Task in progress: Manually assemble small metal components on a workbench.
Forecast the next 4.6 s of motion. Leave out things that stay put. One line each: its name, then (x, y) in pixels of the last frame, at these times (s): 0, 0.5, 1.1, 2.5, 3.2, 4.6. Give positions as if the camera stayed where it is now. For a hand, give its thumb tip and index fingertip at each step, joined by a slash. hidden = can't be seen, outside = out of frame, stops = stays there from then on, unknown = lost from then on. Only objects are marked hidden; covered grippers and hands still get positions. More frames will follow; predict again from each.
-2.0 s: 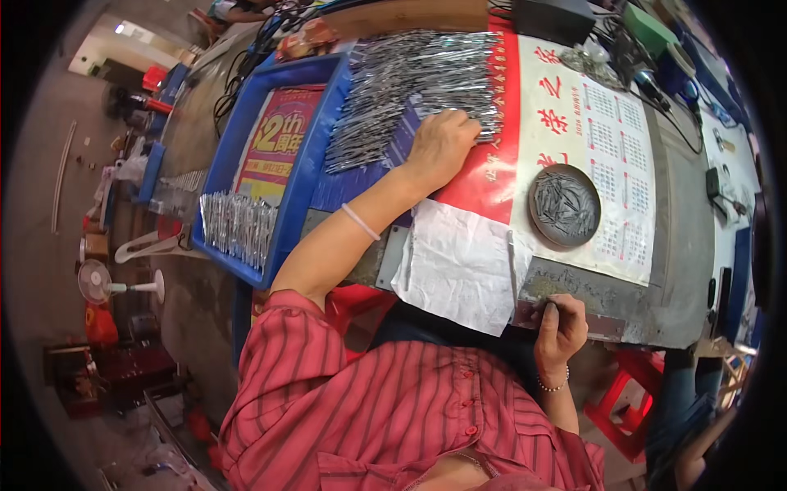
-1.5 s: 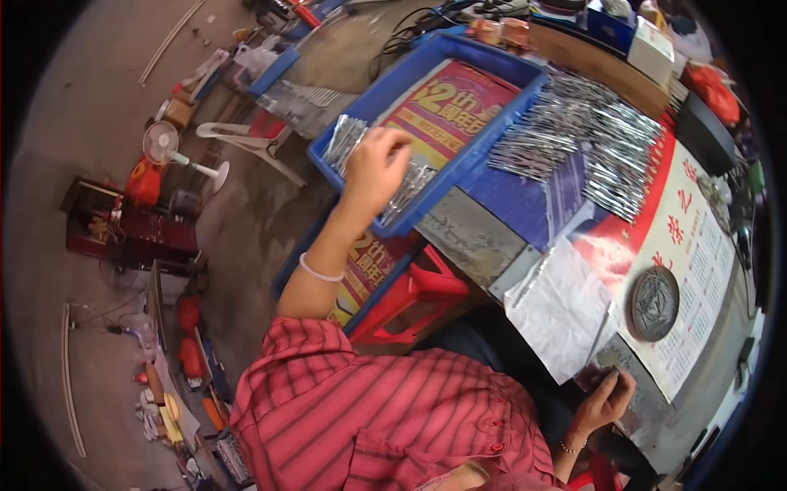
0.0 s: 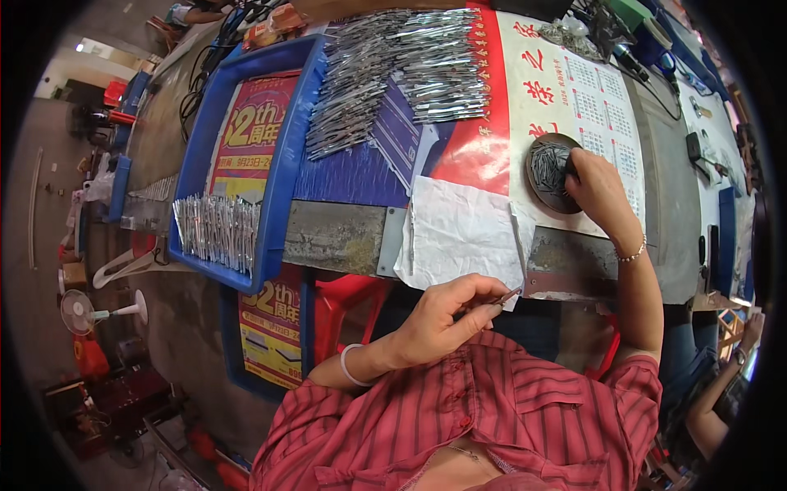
right hand: (576, 176)/(581, 169) (568, 172)/(572, 163) (562, 172)/(569, 161) (536, 301)/(532, 285) (531, 300)/(535, 281) (518, 289)/(522, 292)

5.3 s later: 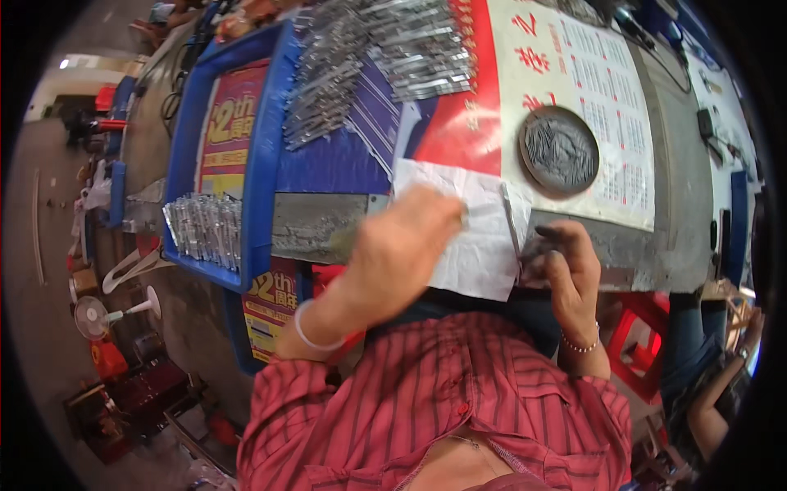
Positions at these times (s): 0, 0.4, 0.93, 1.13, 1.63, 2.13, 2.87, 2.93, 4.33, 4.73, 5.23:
slim silver metal rod: hidden hidden hidden hidden hidden hidden hidden hidden (465, 285) (483, 290) (481, 294)
left hand: (452, 225)/(457, 208) (422, 53)/(418, 46) (193, 227)/(183, 221) (193, 223)/(190, 223) (173, 239)/(160, 224) (351, 81)/(355, 69) (377, 49)/(374, 44) (383, 48)/(381, 43) (449, 293)/(467, 275) (472, 298)/(480, 282) (469, 301)/(475, 287)
right hand: (542, 253)/(540, 238) (544, 260)/(544, 255) (553, 242)/(552, 238) (562, 240)/(561, 236) (565, 148)/(564, 122) (561, 182)/(562, 162) (578, 187)/(581, 171) (581, 175)/(583, 159) (569, 221)/(570, 216) (514, 269)/(512, 269) (501, 279)/(506, 276)

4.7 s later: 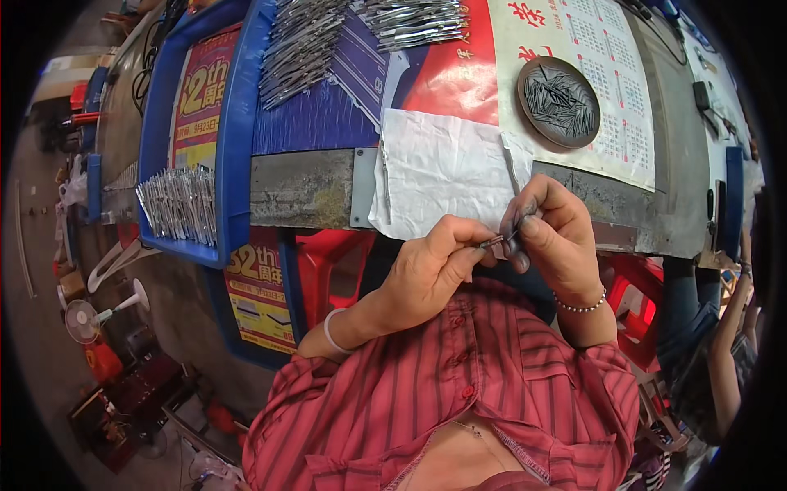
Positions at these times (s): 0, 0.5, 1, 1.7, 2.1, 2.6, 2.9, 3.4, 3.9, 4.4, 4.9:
slim silver metal rod: (491, 242) (487, 247) (488, 238) (487, 229) (473, 72) hidden hidden hidden hidden hidden hidden
slim silver metal rod: hidden hidden hidden hidden hidden hidden hidden hidden (141, 218) (462, 231) (492, 233)
left hand: (478, 251)/(486, 234) (475, 255)/(480, 240) (470, 252)/(472, 235) (462, 250)/(471, 223) (451, 84)/(453, 71) outside (180, 190)/(173, 180) (190, 197)/(183, 197) (152, 229)/(145, 231) (447, 252)/(460, 223) (477, 247)/(485, 233)
right hand: (525, 216)/(521, 218) (510, 229)/(514, 226) (516, 228)/(506, 221) (504, 221)/(504, 223) (562, 200)/(564, 185) (560, 208)/(561, 205) (569, 198)/(566, 196) (587, 194)/(584, 194) (567, 98)/(571, 86) (578, 87)/(579, 76) (573, 182)/(576, 180)

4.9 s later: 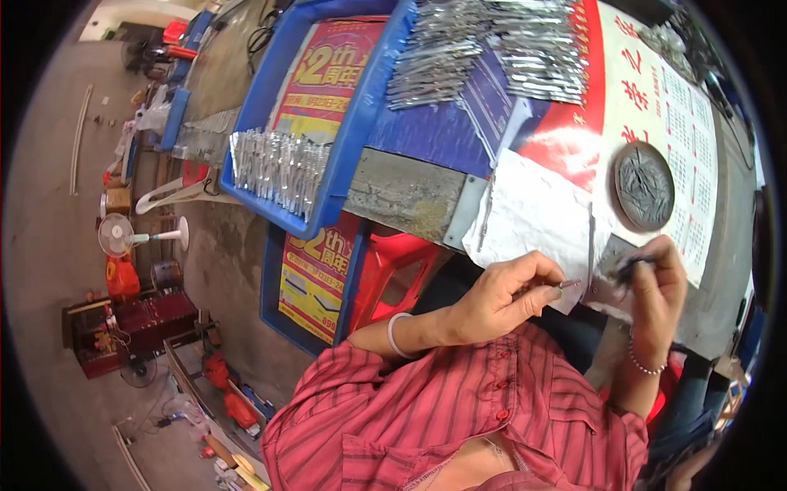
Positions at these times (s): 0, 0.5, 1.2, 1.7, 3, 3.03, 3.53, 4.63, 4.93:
slim silver metal rod: (564, 285) (565, 302) (558, 309) (566, 300) (576, 282) (577, 282) hidden hidden hidden
left hand: (549, 293)/(558, 283) (547, 305)/(553, 295) (536, 310)/(549, 301) (540, 303)/(557, 291) (550, 291)/(568, 273) (549, 286)/(567, 271) (550, 47)/(548, 44) (272, 175)/(266, 165) (269, 173)/(265, 166)
right hand: (639, 260)/(641, 259) (595, 310)/(594, 292) (578, 317)/(583, 304) (581, 302)/(584, 306) (589, 280)/(588, 288) (592, 279)/(590, 285) (612, 288)/(615, 288) (637, 266)/(637, 267) (658, 225)/(661, 218)

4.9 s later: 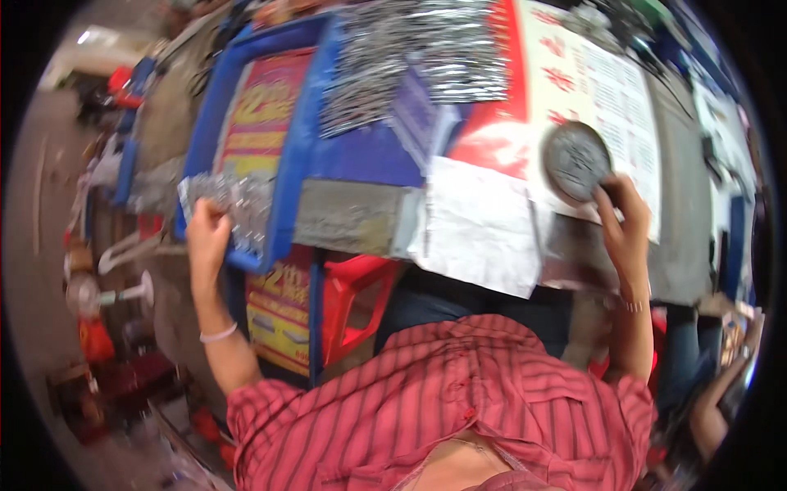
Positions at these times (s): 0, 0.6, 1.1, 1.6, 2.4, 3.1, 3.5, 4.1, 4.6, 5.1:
slim silver metal rod: hidden (442, 275) (505, 258) (497, 265) (508, 284) (517, 300) (504, 290) (502, 287) (506, 294) (504, 294)
left hand: (221, 216)/(216, 209) (429, 275)/(435, 242) (496, 266)/(515, 248) (491, 278)/(505, 256) (495, 289)/(504, 276) (501, 301)/(507, 288) (493, 291)/(499, 282) stops
right hand: (600, 195)/(601, 188) (588, 161)/(593, 154) (601, 150)/(600, 154) (585, 196)/(587, 197) (536, 282)/(535, 262) (530, 296)/(533, 280) (535, 296)/(547, 273) (529, 290)/(541, 266) stops

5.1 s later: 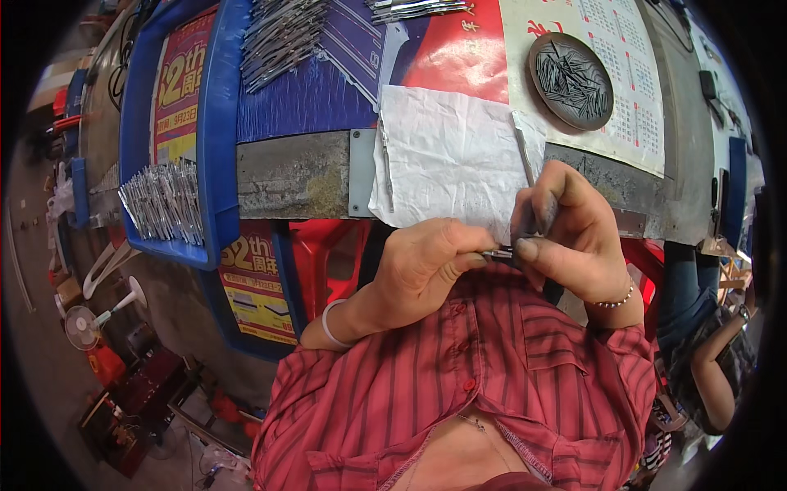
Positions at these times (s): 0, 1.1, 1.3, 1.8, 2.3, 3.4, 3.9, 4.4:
slim silver metal rod: (496, 254) (493, 253) (494, 258) (495, 259) (499, 249) (513, 227) (487, 116) hidden
left hand: (483, 255)/(485, 243) (479, 255)/(482, 242) (465, 264)/(480, 246) (467, 269)/(474, 246) (471, 266)/(481, 239) (480, 254)/(497, 217) (470, 126)/(480, 108) outside
right hand: (521, 254)/(536, 221) (525, 259)/(537, 232) (519, 261)/(539, 243) (512, 274)/(519, 254) (516, 248)/(520, 244) (530, 216)/(526, 220) (594, 189)/(591, 182) (571, 202)/(575, 196)

